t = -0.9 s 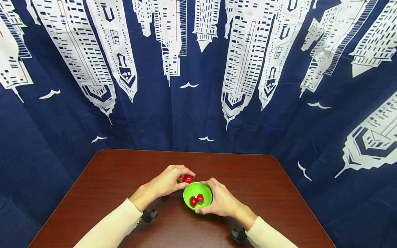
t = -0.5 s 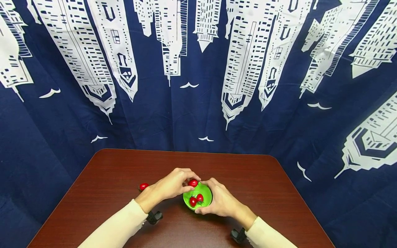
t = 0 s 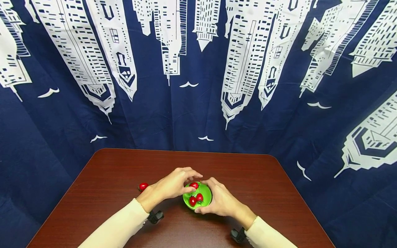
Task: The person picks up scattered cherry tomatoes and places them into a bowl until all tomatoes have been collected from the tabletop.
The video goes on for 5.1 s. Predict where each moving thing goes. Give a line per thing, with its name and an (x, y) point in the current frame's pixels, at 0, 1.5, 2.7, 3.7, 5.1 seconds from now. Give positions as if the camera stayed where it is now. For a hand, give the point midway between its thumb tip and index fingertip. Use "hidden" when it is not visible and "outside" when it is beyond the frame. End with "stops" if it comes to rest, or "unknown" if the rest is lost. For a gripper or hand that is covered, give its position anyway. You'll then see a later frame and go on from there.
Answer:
red cherry tomato: (194, 186) (194, 195) stops
left hand: (203, 184) (189, 181) (167, 181) (153, 184) (155, 196)

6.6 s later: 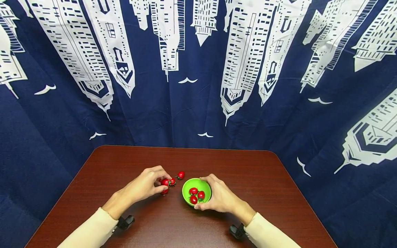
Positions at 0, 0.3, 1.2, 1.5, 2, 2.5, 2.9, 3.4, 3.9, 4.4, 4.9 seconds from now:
red cherry tomato: (165, 183) (173, 181) (188, 182) (189, 183) (189, 185) (189, 194) stops
left hand: (173, 184) (180, 183) (195, 184) (196, 185) (195, 187) (193, 186) (191, 185) (182, 184) (168, 181) (157, 182) (154, 183)

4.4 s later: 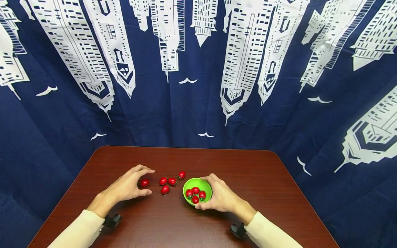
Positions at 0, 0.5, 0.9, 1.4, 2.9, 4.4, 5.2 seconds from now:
red cherry tomato: (145, 183) (145, 183) (146, 183) (147, 183) (175, 174) (200, 178) (202, 187)
left hand: (158, 182) (154, 183) (153, 185) (153, 185) (181, 175) (206, 181) (204, 178)

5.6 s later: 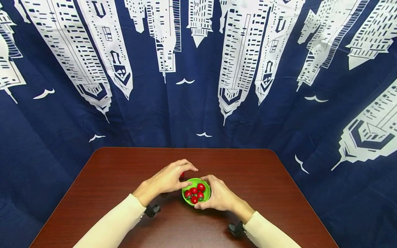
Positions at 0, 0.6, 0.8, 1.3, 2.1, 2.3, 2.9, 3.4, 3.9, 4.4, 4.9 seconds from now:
left hand: (198, 177) (187, 177) (182, 178) (174, 186) (171, 191) stops

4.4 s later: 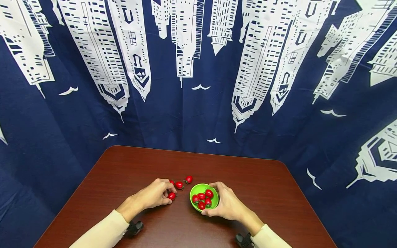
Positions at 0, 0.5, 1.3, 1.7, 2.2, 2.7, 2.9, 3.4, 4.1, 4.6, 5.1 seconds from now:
red cherry tomato: (172, 196) (173, 196) (178, 191) (181, 187) (187, 185) (193, 185) (196, 186) (202, 189) (209, 194) (210, 195) (210, 205)
left hand: (178, 198) (179, 196) (184, 192) (186, 188) (193, 187) (199, 188) (202, 188) (209, 192) (216, 197) stops

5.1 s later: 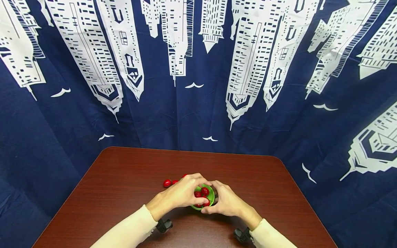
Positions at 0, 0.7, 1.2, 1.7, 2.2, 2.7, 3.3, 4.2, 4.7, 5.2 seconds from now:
red cherry tomato: (167, 183) (167, 183) (167, 183) (167, 183) (167, 183) (167, 183) (168, 183) (167, 181) (170, 179) (174, 178)
left hand: (213, 194) (209, 191) (197, 185) (184, 182) (176, 183) (176, 184) (173, 185) (174, 182) (176, 179) (180, 178)

